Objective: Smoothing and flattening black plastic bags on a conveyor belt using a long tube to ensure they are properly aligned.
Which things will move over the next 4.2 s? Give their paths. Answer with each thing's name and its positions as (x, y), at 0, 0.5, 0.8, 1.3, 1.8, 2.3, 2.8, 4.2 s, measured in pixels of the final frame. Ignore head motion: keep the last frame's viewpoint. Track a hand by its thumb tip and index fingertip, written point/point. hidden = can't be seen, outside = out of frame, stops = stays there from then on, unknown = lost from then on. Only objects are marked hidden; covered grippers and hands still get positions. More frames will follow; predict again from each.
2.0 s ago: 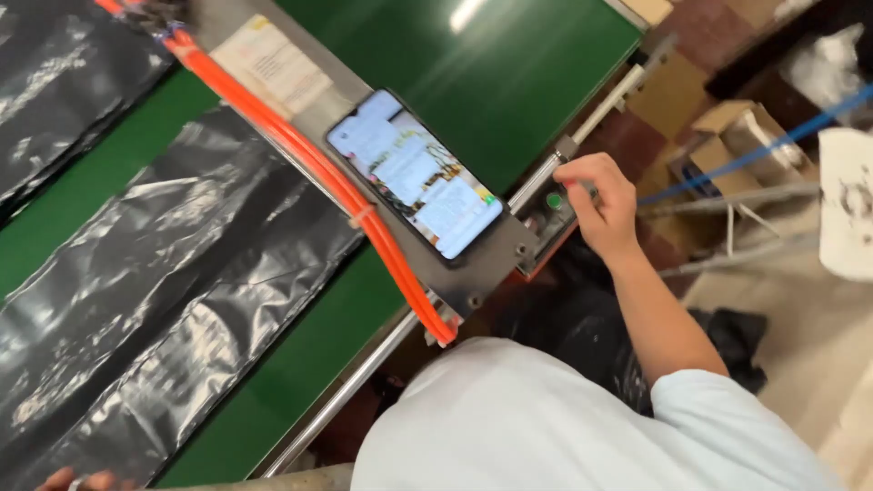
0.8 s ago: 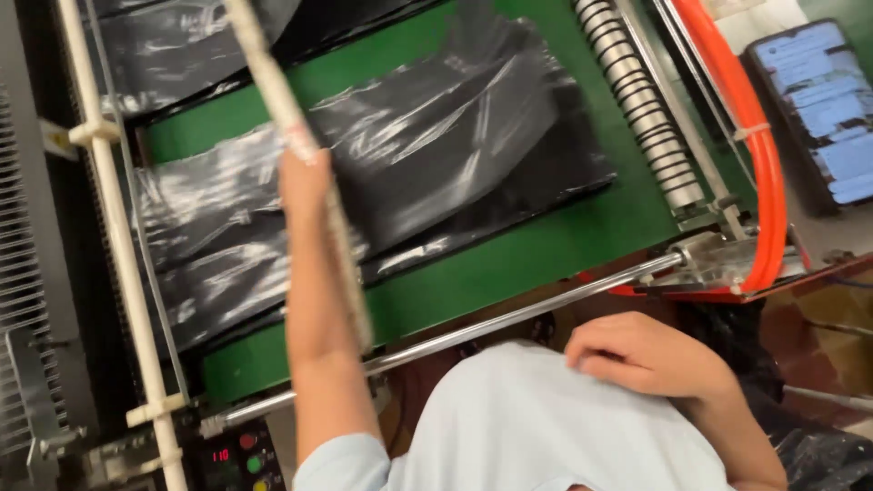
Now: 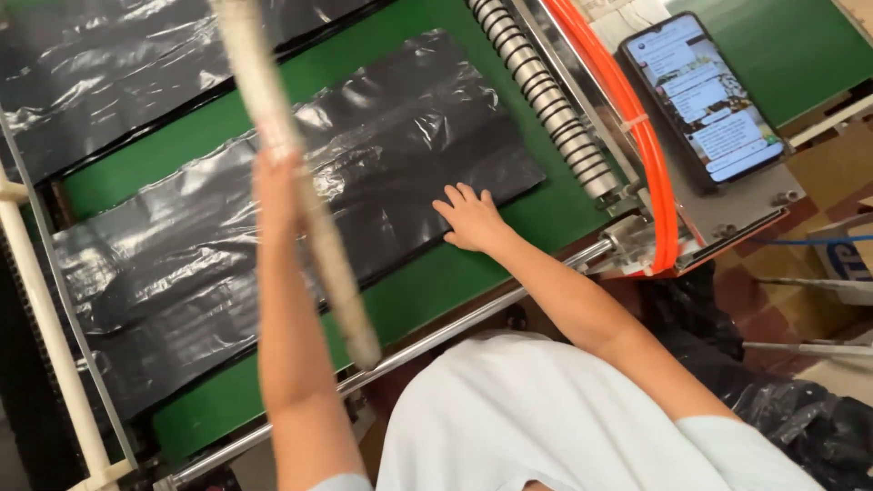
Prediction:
long whitish wrapped tube: (276, 130) outside outside (76, 239) (176, 172) (240, 206) (167, 235) (416, 104)
left hand: (292, 155)/(279, 149) (35, 340)/(34, 339) (42, 345)/(34, 338) (126, 255)/(108, 263) (200, 198)/(192, 189) (271, 236)/(270, 223) (209, 271)/(198, 258) (428, 133)/(408, 128)
right hand: (442, 236)/(434, 204) (408, 268)/(397, 257) (406, 279)/(394, 271) (420, 309)/(410, 296) (443, 288)/(437, 280) (415, 353)/(391, 286) (422, 314)/(404, 273) (470, 266)/(468, 260)

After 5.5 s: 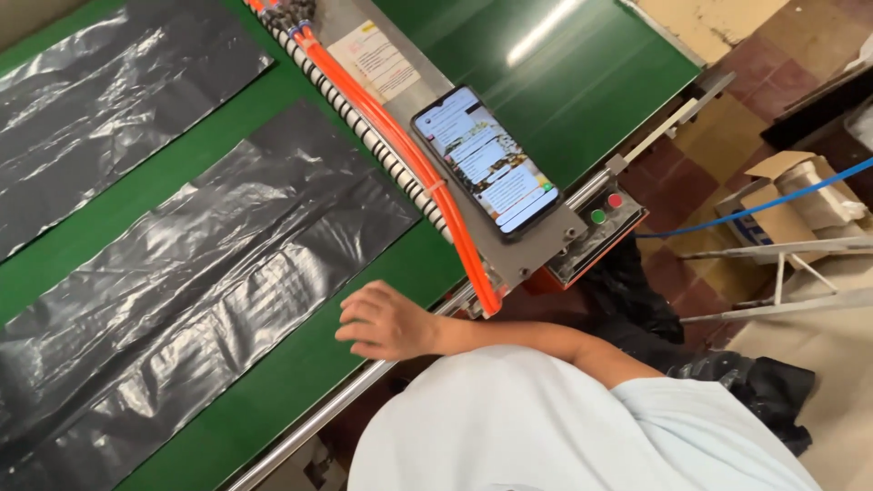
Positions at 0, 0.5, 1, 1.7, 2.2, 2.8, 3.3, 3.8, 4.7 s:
long whitish wrapped tube: hidden (64, 388) (263, 165) outside (27, 322) (288, 164) (188, 287) (60, 445) (178, 198)
right hand: (349, 346)/(339, 335) (374, 360)/(366, 356) (382, 355)/(376, 348) (361, 350)/(359, 347) (371, 351)/(369, 352) (370, 346)/(380, 347) (364, 344)/(370, 344) (365, 341)/(348, 305) (368, 339)/(361, 319)

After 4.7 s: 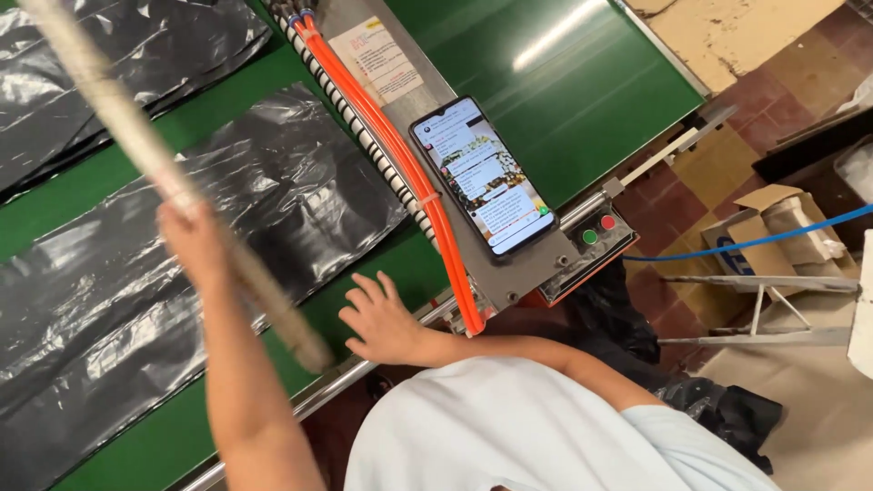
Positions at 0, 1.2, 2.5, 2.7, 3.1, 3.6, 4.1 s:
long whitish wrapped tube: (166, 177) (267, 149) outside (202, 161) (253, 136) (134, 258) outside
left hand: (204, 206)/(179, 200) (288, 176)/(274, 180) (44, 282)/(18, 293) (227, 193)/(217, 196) (272, 165)/(265, 170) unknown
right hand: (351, 339)/(346, 319) (324, 343)/(344, 336) (319, 372)/(311, 343) (320, 359)/(333, 343) (332, 335)/(344, 333) (311, 347)/(315, 333) (312, 360)/(323, 343)

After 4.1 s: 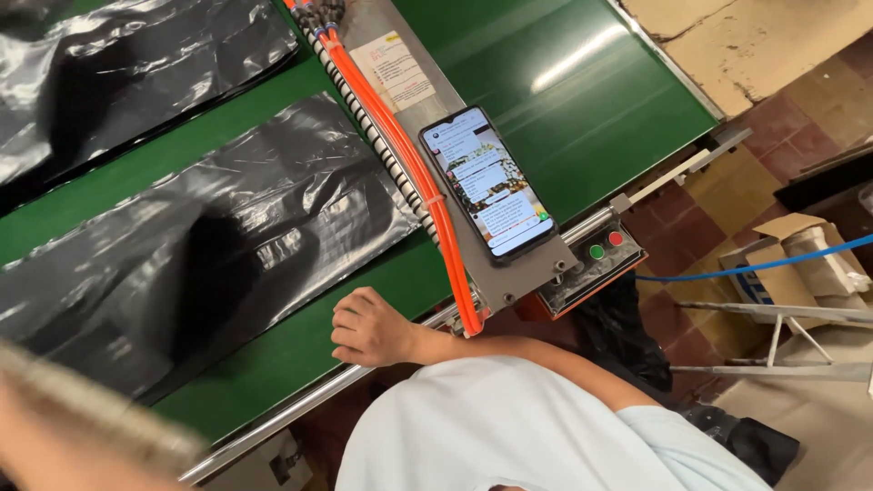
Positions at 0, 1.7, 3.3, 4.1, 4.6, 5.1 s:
long whitish wrapped tube: (27, 375) (42, 398) hidden (226, 160) (123, 222) (2, 296)
left hand: (53, 276)/(33, 282) (62, 306)/(39, 311) unknown
right hand: (328, 352)/(339, 337) (327, 353)/(325, 340) (324, 360)/(322, 343) (332, 341)/(357, 342) (327, 351)/(344, 349) (328, 352)/(345, 354)

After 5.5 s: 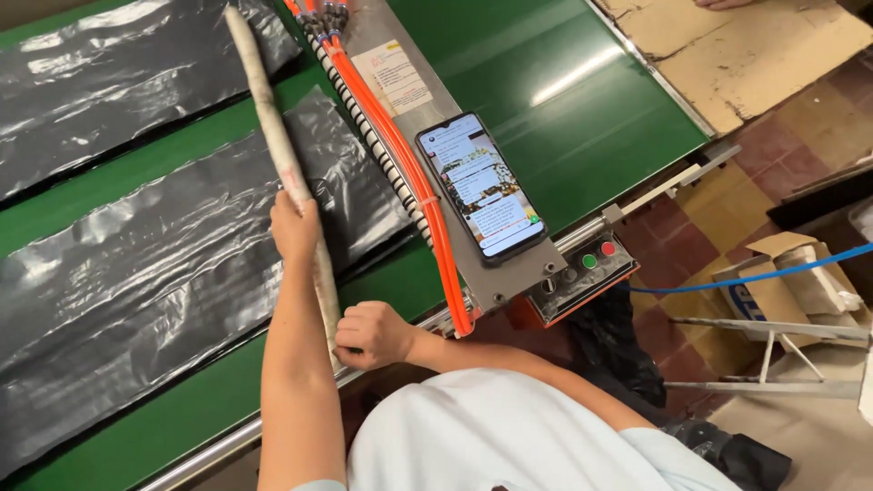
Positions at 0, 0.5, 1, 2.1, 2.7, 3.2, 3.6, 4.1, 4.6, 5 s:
long whitish wrapped tube: (289, 175) (32, 246) outside (4, 281) (13, 282) outside (45, 251) (248, 183) outside outside
left hand: (310, 204)/(294, 202) (77, 276)/(30, 273) outside (69, 317)/(37, 295) (59, 314)/(28, 301) outside (102, 278)/(46, 271) (267, 220)/(250, 202) outside outside
right hand: (332, 343)/(352, 347) (325, 339)/(348, 343) (253, 378)/(254, 375) (121, 403)/(123, 329) (180, 355)/(176, 315) (203, 400)/(178, 377) (215, 390)/(184, 370) (313, 299)/(313, 270) (320, 306)/(322, 280) (214, 340)/(195, 315)

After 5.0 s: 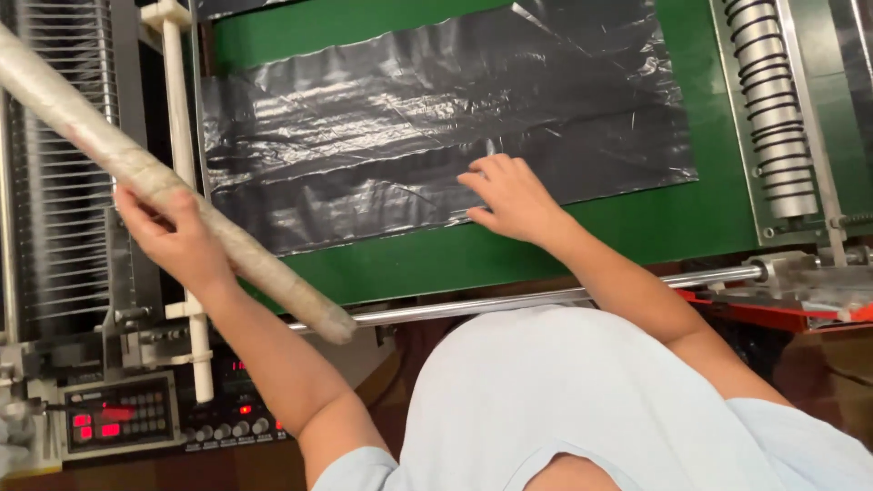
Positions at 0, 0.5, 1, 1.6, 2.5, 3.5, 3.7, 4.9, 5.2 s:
long whitish wrapped tube: (106, 145) (151, 85) (465, 39) (329, 37) (300, 48) (204, 49) (112, 90) (483, 33) (315, 35)
left hand: (173, 195)/(120, 183) (210, 145)/(162, 121) (478, 93)/(455, 64) (352, 88)/(314, 53) (336, 104)/(312, 84) (256, 118)/(201, 95) (177, 154)/(122, 131) (490, 91)/(465, 59) (351, 114)/(320, 86)
right hand: (472, 211)/(464, 180) (416, 279)/(402, 264) (514, 173)/(522, 133) (472, 210)/(466, 170) (439, 234)/(426, 204) (439, 237)/(425, 205) (415, 267)/(393, 238) (498, 156)/(509, 116) (395, 200)/(392, 123)

